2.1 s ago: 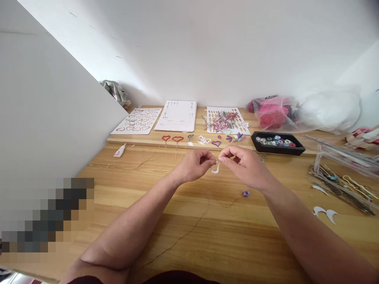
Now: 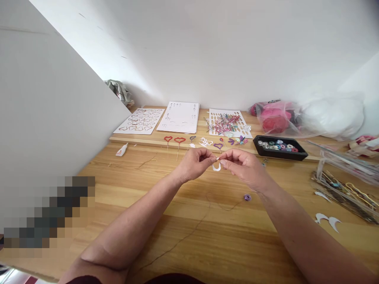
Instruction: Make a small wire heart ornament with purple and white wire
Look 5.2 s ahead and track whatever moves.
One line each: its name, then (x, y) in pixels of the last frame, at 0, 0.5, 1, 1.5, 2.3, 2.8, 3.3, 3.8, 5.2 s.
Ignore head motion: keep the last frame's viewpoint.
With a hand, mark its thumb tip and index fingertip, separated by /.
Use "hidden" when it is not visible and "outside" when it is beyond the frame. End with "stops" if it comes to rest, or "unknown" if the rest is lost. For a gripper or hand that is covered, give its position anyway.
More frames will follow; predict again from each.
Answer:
left hand: (218, 159)/(214, 163) (216, 161)/(213, 163) (216, 157)/(213, 161) (215, 161)/(215, 164) (219, 158)/(216, 165) (213, 152)/(217, 161) (216, 154)/(217, 162) (221, 163)/(217, 164) (221, 159)/(215, 162)

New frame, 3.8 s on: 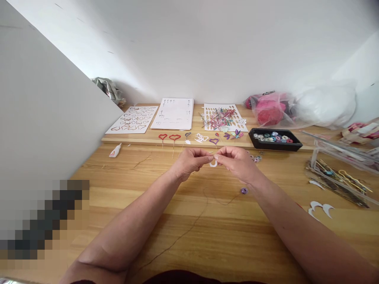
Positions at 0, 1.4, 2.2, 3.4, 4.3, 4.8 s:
small white wire heart: (213, 162) (213, 160) (212, 160) (173, 160) outside outside
long thin purple thread: (195, 222) (195, 222) (195, 222) (180, 239) (127, 275) (127, 283)
left hand: (216, 158)/(212, 159) (216, 154)/(211, 158) (216, 156)/(212, 158) (174, 154)/(171, 159) outside outside
right hand: (213, 155)/(216, 159) (214, 157)/(215, 156) (216, 154)/(218, 159) (201, 206)/(200, 209) (138, 258)/(138, 260) (141, 260)/(144, 268)

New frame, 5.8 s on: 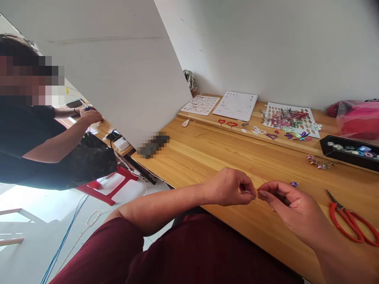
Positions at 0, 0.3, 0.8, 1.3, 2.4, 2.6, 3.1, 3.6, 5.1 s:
small white wire heart: (255, 196) (260, 184) (272, 172) (261, 174) stops
long thin purple thread: (259, 197) (276, 182) (277, 174) (273, 174) hidden hidden hidden hidden hidden
left hand: (250, 195)/(254, 198) (256, 182)/(258, 185) (269, 173)/(271, 177) (264, 171)/(260, 173) (269, 170)/(263, 172) (270, 170)/(263, 172) (267, 171)/(262, 172) (268, 169)/(261, 173) (268, 173)/(265, 173)
right hand: (257, 192)/(257, 191) (274, 178)/(275, 177) (278, 166)/(279, 165) (276, 173)/(273, 175) (271, 171)/(271, 170) (271, 173)/(269, 172) (273, 172)/(268, 170) (272, 174)/(268, 170) (274, 176)/(265, 172)

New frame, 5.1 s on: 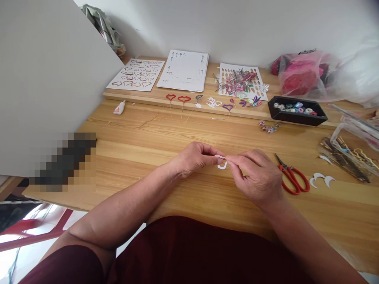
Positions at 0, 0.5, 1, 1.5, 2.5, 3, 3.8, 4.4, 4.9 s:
small white wire heart: (221, 163) (222, 163) (222, 163) (221, 162) (220, 160) (221, 160) (220, 159) (222, 155) (235, 146)
long thin purple thread: hidden hidden hidden (230, 162) (231, 163) (230, 164) (229, 165) (232, 165) (242, 167)
left hand: (228, 162)/(225, 158) (228, 160)/(224, 158) (227, 159)/(223, 159) (226, 156)/(221, 159) (224, 155)/(219, 157) (222, 158)/(221, 159) (224, 154)/(220, 156) (228, 150)/(220, 153) (237, 142)/(231, 146)
right hand: (234, 161)/(225, 160) (233, 160)/(225, 161) (233, 160)/(225, 161) (238, 159)/(231, 157) (237, 158)/(235, 160) (238, 157)/(235, 160) (233, 160)/(233, 156) (238, 156)/(236, 158) (253, 147)/(252, 150)

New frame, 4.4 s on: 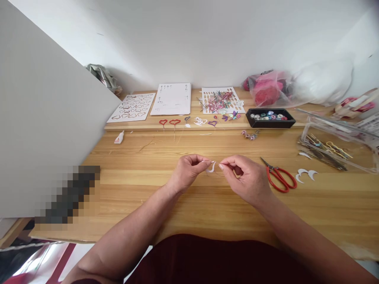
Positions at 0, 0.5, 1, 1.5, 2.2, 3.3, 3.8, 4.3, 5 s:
small white wire heart: (211, 166) (217, 157) (221, 157) (217, 162) (223, 183) (229, 218) (210, 202) (210, 205) (205, 192)
long thin purple thread: (220, 174) (226, 175) (229, 174) (225, 182) hidden (254, 246) (243, 238) (236, 225) (228, 214)
left hand: (214, 161)/(210, 164) (218, 154)/(215, 158) (219, 156)/(218, 159) (217, 158)/(213, 159) (228, 189)/(220, 188) (231, 227)/(222, 224) (216, 205)/(209, 200) (211, 209)/(207, 204) (209, 193)/(204, 190)
right hand: (224, 165)/(223, 167) (230, 157)/(231, 159) (233, 155)/(234, 159) (228, 164)/(228, 162) (226, 182)/(225, 172) (247, 218)/(243, 216) (235, 227)/(235, 226) (220, 209)/(223, 208) (221, 213)/(225, 214)

